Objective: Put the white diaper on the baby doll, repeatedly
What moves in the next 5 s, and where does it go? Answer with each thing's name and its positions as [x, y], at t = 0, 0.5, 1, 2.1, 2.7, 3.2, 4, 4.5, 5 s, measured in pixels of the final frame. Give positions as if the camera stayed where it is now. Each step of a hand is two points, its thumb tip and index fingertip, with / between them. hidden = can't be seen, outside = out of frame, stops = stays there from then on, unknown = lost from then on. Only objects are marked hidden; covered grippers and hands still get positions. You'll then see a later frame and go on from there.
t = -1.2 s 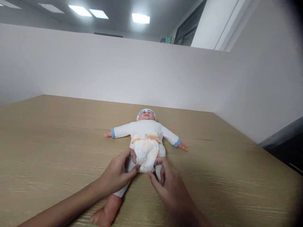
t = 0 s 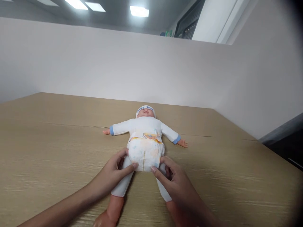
baby doll in white outfit: [145, 136] [145, 136] [145, 136] [145, 136] [146, 137] [147, 137] outside hidden hidden
white diaper: [145, 153] [145, 155] [145, 154] [147, 153] [148, 153] [148, 153] outside outside outside
left hand: [139, 163]/[138, 155] [141, 162]/[142, 154] [142, 162]/[141, 159] [131, 162]/[131, 153] [128, 129]/[128, 123] [127, 131]/[125, 128] outside outside unknown
right hand: [153, 166]/[156, 171] [151, 165]/[151, 170] [148, 165]/[149, 165] [159, 169]/[159, 164] [164, 133]/[164, 126] [163, 134]/[165, 131] outside outside outside

